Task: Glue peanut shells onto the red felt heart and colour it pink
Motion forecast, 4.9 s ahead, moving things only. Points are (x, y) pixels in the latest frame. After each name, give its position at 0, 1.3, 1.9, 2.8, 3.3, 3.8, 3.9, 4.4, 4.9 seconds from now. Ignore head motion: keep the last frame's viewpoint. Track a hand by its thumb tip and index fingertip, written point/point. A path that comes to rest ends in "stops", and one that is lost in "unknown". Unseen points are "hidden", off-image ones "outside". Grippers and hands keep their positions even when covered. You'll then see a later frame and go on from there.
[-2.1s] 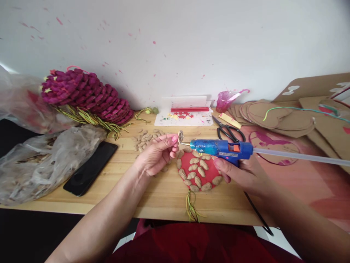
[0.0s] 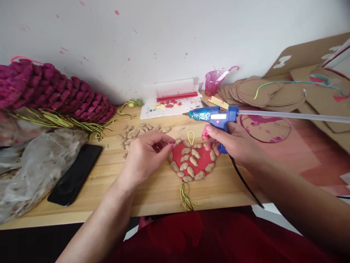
blue hot glue gun: (215, 118) (209, 123) stops
left hand: (174, 146)/(175, 143) (177, 148)/(178, 149) stops
right hand: (203, 125)/(206, 136) (197, 133)/(201, 139) (198, 134)/(202, 142) (198, 134)/(204, 142) (198, 133)/(203, 142) (198, 133)/(204, 142) (198, 133)/(204, 142) (198, 133)/(203, 140) (197, 133)/(202, 138)

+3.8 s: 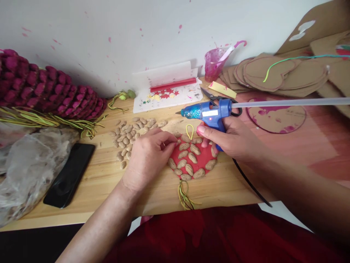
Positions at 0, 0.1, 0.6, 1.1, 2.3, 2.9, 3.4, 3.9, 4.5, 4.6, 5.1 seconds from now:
blue hot glue gun: (209, 114) (209, 114) (209, 114) (209, 113) (211, 110) stops
left hand: (171, 143)/(177, 143) (171, 143)/(177, 143) (171, 143)/(177, 145) (172, 143)/(175, 145) (173, 143)/(175, 146) (174, 142)/(175, 144) (166, 155)/(179, 142) (175, 143)/(179, 144) (174, 143)/(179, 146) (174, 141)/(178, 147) (172, 140)/(179, 146)
right hand: (197, 127)/(204, 137) (197, 127)/(203, 136) (196, 127)/(203, 134) (196, 127)/(201, 132) (197, 124)/(201, 125) stops

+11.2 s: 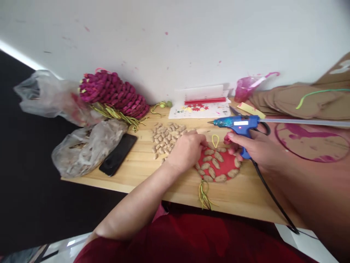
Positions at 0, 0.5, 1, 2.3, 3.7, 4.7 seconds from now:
left hand: (199, 145)/(206, 148) (198, 145)/(205, 148) (198, 145)/(205, 148) (197, 144)/(204, 148) (198, 145)/(205, 150) (191, 157)/(195, 151)

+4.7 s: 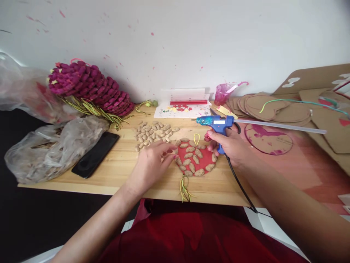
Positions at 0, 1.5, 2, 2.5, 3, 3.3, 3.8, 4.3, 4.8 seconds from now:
peanut shell: (184, 145) (184, 145) (184, 145) (184, 145) (184, 145) (184, 145) (184, 145) (184, 145) (191, 141)
left hand: (174, 153)/(177, 149) (151, 134)/(154, 136) (161, 135)/(161, 137) (179, 143)/(177, 145) (177, 139)/(177, 143) (181, 143)/(180, 144) (181, 142)/(180, 142) (173, 135)/(174, 140) (179, 142)/(183, 135)

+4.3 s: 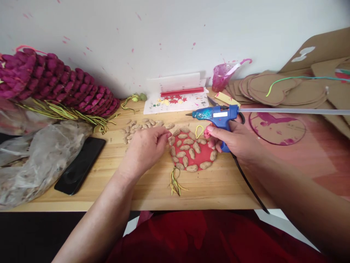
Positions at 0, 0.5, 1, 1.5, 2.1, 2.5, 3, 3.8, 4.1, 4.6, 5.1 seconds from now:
blue hot glue gun: (219, 115) (219, 115) (220, 115) (220, 115) (219, 116) (219, 115) (218, 116) (218, 116) (219, 116) (246, 108) (228, 122)
red felt heart with tassel: (194, 150) (190, 156) stops
peanut shell: (182, 136) (189, 139) stops
left hand: (167, 135)/(169, 140) (175, 141)/(179, 133) (174, 132)/(170, 141) (175, 136)/(178, 138) (178, 139)/(181, 140) (181, 142)/(182, 142) (181, 142)/(182, 142) (180, 142)/(182, 142) (180, 142)/(183, 143) (172, 119)/(166, 123) (174, 122)/(172, 126)
right hand: (205, 127)/(207, 133) (206, 126)/(207, 133) (206, 127)/(207, 132) (206, 127)/(208, 132) (206, 127)/(208, 132) (205, 128)/(208, 133) (205, 128)/(207, 132) (205, 128)/(206, 132) (205, 128)/(207, 132) (241, 116)/(220, 135) (217, 132)/(210, 144)

